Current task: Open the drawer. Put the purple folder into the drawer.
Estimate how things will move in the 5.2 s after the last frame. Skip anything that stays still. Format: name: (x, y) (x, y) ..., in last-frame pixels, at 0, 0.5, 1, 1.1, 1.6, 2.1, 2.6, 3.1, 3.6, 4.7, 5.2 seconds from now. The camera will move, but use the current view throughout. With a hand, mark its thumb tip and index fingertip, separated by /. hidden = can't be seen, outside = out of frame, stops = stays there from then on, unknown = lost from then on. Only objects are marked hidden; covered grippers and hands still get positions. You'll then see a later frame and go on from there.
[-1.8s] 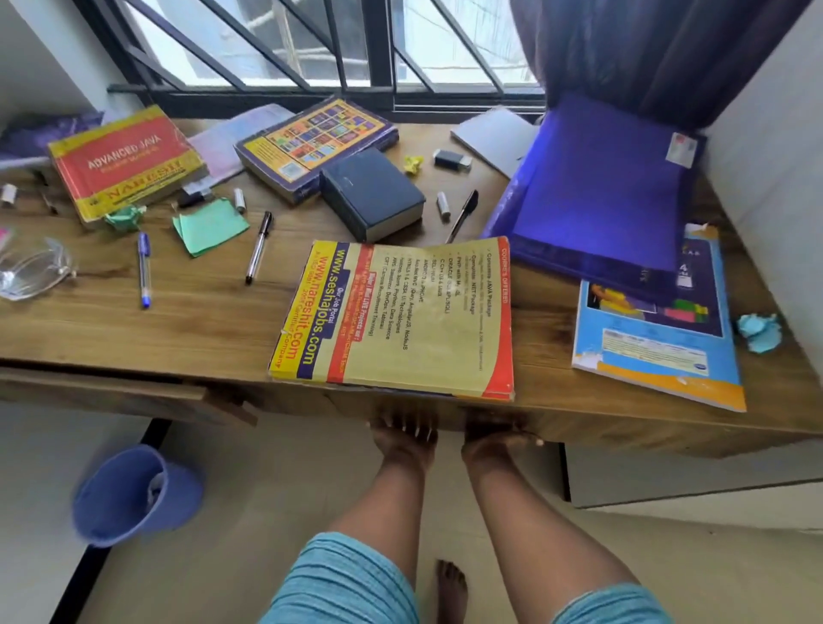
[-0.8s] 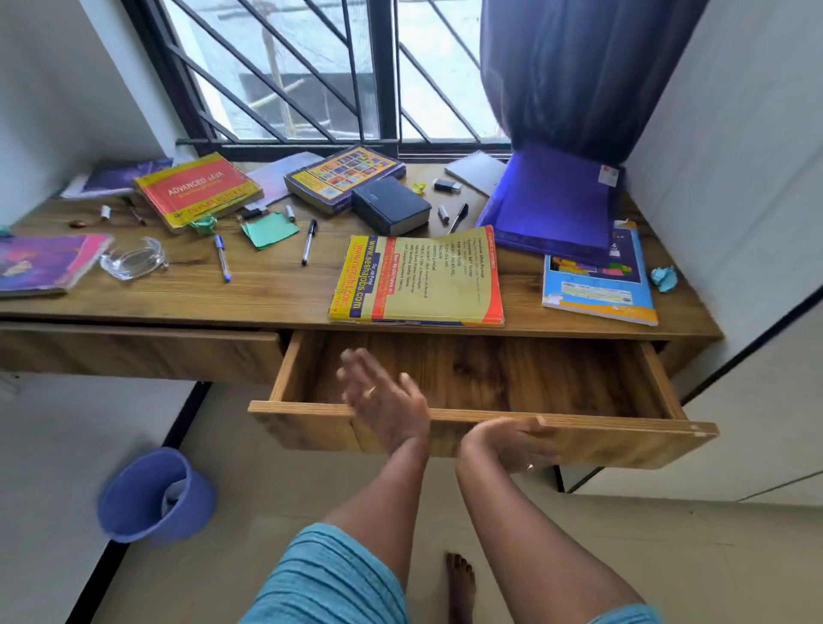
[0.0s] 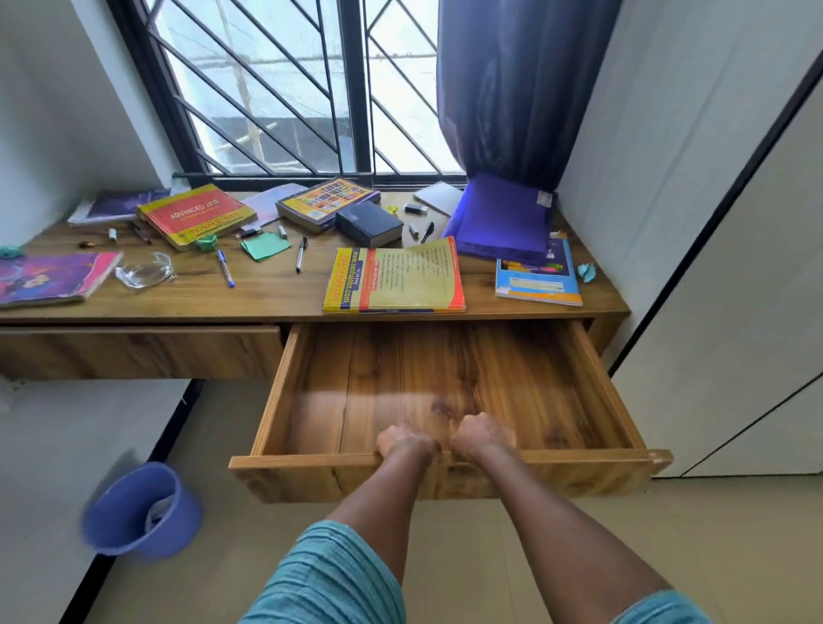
wooden drawer: (447, 401) (447, 437) (445, 442) (445, 441) (422, 425) stops
purple plastic folder: (504, 219) (504, 219) (504, 219) (504, 219) (504, 219) (504, 219) (504, 217) (510, 193) (511, 167) (428, 446) (472, 447)
left hand: (424, 445)/(413, 448) (428, 521)/(412, 517) (426, 533)/(410, 523) (422, 536)/(406, 530) (453, 373)/(454, 386) (456, 247)/(447, 239) (456, 245)/(437, 247) (480, 191)/(474, 184) (468, 116)/(482, 139) (393, 503)/(398, 487) (421, 464)/(427, 453)
right hand: (462, 434)/(464, 450) (466, 521)/(470, 511) (471, 544)/(466, 527) (475, 547)/(472, 536) (484, 374)/(487, 391) (523, 267)/(526, 273) (495, 258)/(510, 241) (504, 258)/(515, 228) (542, 193)/(533, 190) (503, 508)/(492, 497) (528, 507)/(532, 504)

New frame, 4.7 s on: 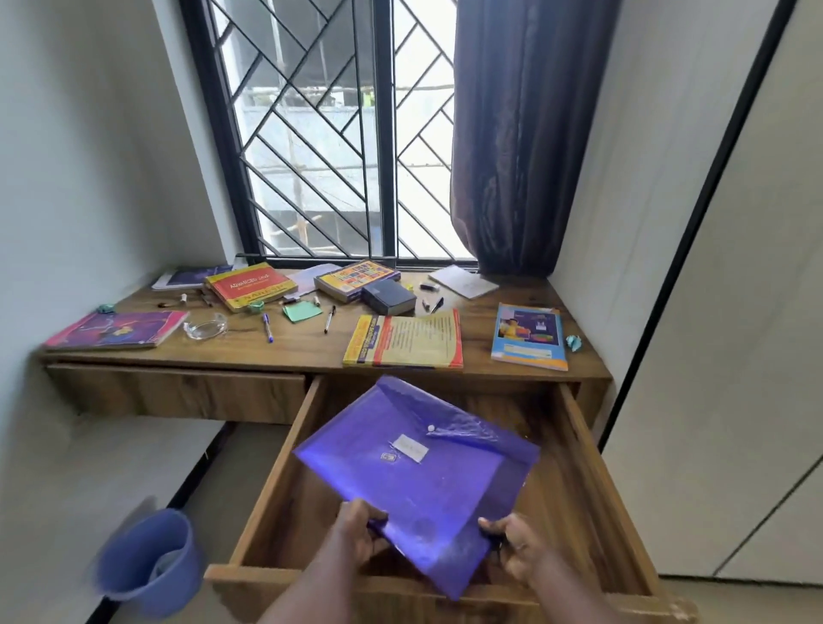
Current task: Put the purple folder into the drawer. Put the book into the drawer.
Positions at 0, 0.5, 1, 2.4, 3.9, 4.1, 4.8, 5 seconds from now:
purple plastic folder: (418, 476) (455, 490) (486, 507) (508, 478) (519, 458) stops
Core Java book: (405, 341) (405, 341) (405, 341) (405, 341) (404, 341) (404, 347) (404, 343) (400, 380)
left hand: (384, 527)/(390, 512) (413, 498)/(418, 486) (437, 499)/(427, 483) (465, 489)/(449, 464) (387, 359)/(393, 340) (391, 358)/(395, 354) (389, 310)/(387, 313) (372, 353)/(375, 354)
right hand: (481, 539)/(471, 526) (510, 551)/(513, 546) (505, 513)/(514, 485) (527, 487)/(528, 464) (441, 363)/(443, 371) (446, 361)/(446, 372) (429, 355)/(410, 353) (421, 389)/(419, 386)

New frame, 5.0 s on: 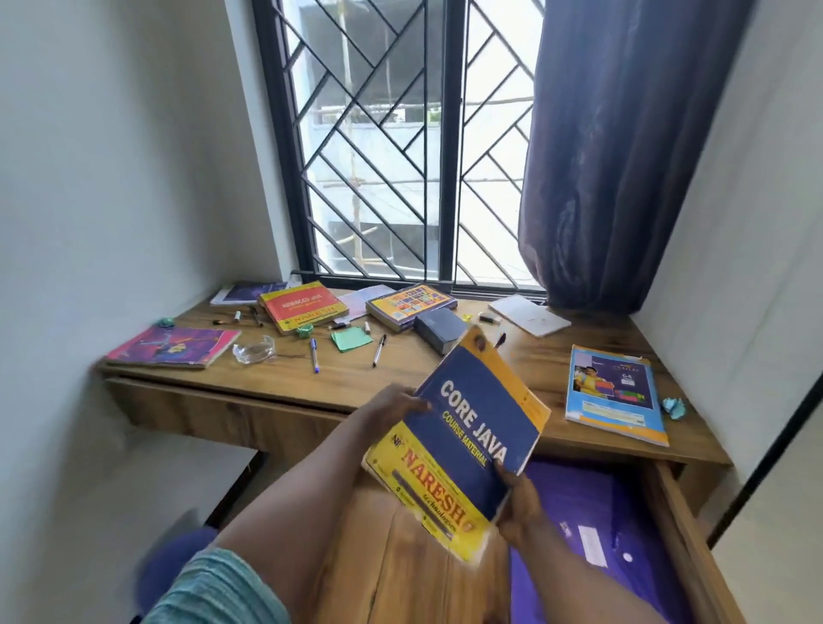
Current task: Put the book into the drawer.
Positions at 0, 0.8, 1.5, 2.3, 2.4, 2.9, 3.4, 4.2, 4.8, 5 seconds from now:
Core Java book: (457, 444) (414, 509) stops
red and yellow Advanced Java book: (304, 305) (304, 305) (304, 305) (304, 305) (304, 305) (304, 305) (304, 305) (300, 307) (302, 298) (300, 284)
left hand: (427, 413)/(430, 413) (378, 505)/(364, 498) (400, 573)/(389, 508) (368, 510)/(367, 485) (345, 506)/(355, 481) (223, 435)/(235, 422) (213, 375)/(222, 367) (279, 313)/(276, 319) (277, 292)/(272, 294) (273, 278)/(268, 278)
right hand: (483, 461)/(480, 454) (444, 496)/(448, 494) (434, 510)/(456, 495) (401, 522)/(404, 492) (383, 505)/(385, 480) (253, 435)/(257, 435) (235, 382)/(248, 373) (316, 308)/(337, 306) (331, 303)/(335, 309) (329, 298)/(329, 302)

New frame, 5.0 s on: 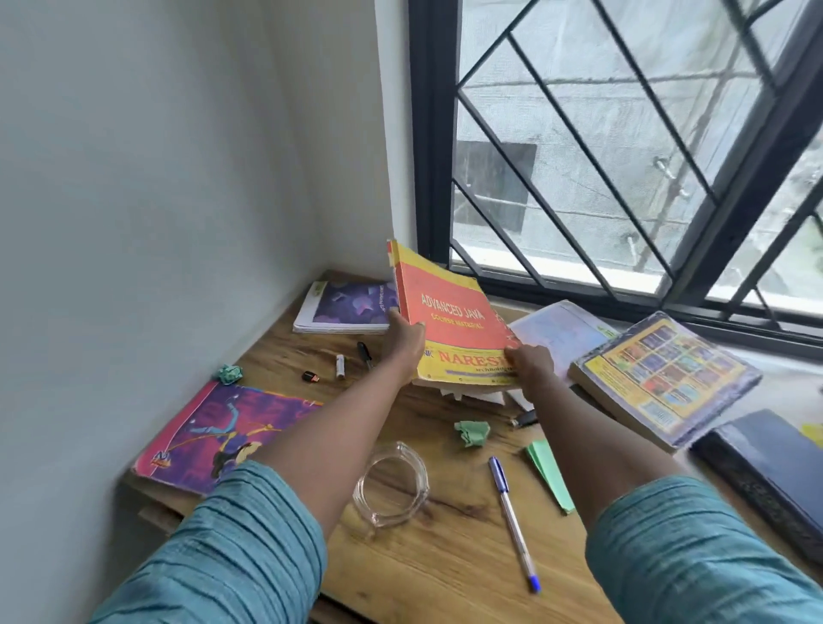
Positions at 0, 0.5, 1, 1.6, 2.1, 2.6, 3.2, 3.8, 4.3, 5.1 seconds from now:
red and yellow Advanced Java book: (453, 319) (479, 327) outside outside outside outside outside outside stops
left hand: (416, 323)/(403, 315) (415, 326)/(403, 304) outside/(444, 603) outside outside outside outside outside outside outside
right hand: (506, 351)/(510, 364) (531, 398)/(486, 404) outside outside outside outside outside outside outside outside

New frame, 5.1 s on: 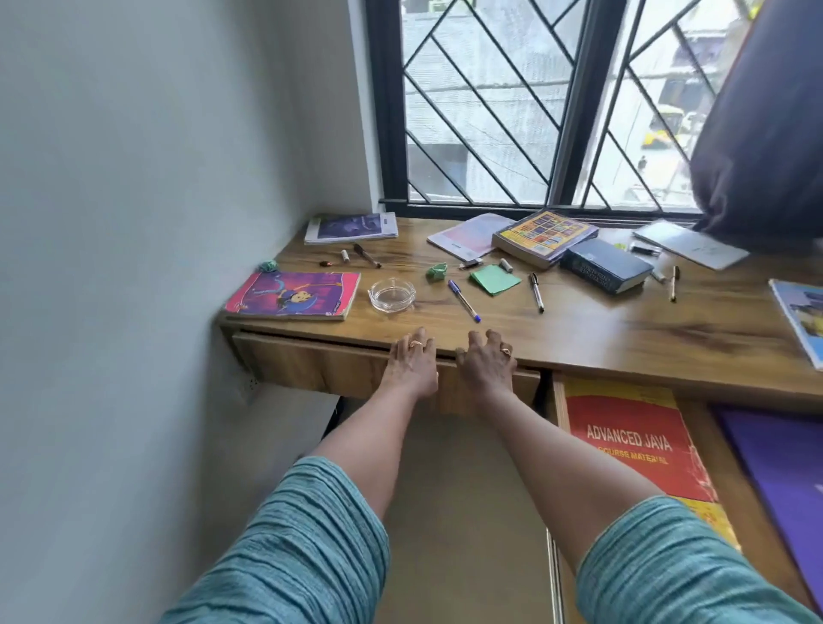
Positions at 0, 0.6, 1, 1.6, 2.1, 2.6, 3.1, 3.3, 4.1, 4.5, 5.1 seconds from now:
Quantitative Aptitude book: (545, 237) (545, 237) (549, 230) (543, 216) (469, 168) (443, 210) (534, 336) (579, 385) (665, 484) (639, 453) (632, 448)
left hand: (431, 366)/(428, 330) (488, 265)/(484, 245) (511, 231)/(498, 223) (504, 227)/(497, 232) (486, 179)/(481, 175) (420, 207)/(413, 197) (497, 323)/(486, 314) (543, 369)/(535, 362) (626, 471)/(631, 471) (593, 426)/(586, 435) (601, 432)/(566, 410)
right hand: (464, 349)/(472, 339) (522, 259)/(530, 264) (546, 245)/(557, 255) (547, 217)/(555, 222) (491, 199)/(485, 196) (462, 216)/(457, 233) (540, 341)/(544, 356) (592, 391)/(599, 409) (704, 485)/(707, 500) (671, 454)/(677, 466) (664, 449)/(667, 459)

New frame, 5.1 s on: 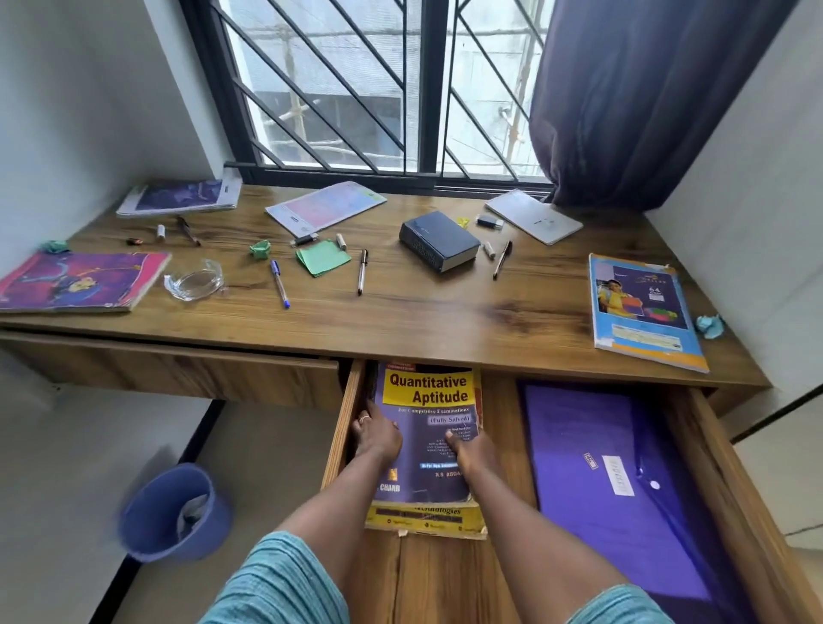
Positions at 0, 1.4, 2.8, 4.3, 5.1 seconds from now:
blue and orange notebook: (643, 311) (643, 311) (609, 282) (549, 454) (542, 447)
left hand: (389, 422)/(364, 399) (487, 383)/(495, 378) (642, 404)/(654, 411) (560, 496)/(543, 479) (563, 497)/(539, 461)
right hand: (446, 435)/(453, 442) (531, 396)/(539, 383) (747, 353)/(744, 321) (659, 531)/(667, 511) (661, 512)/(655, 488)

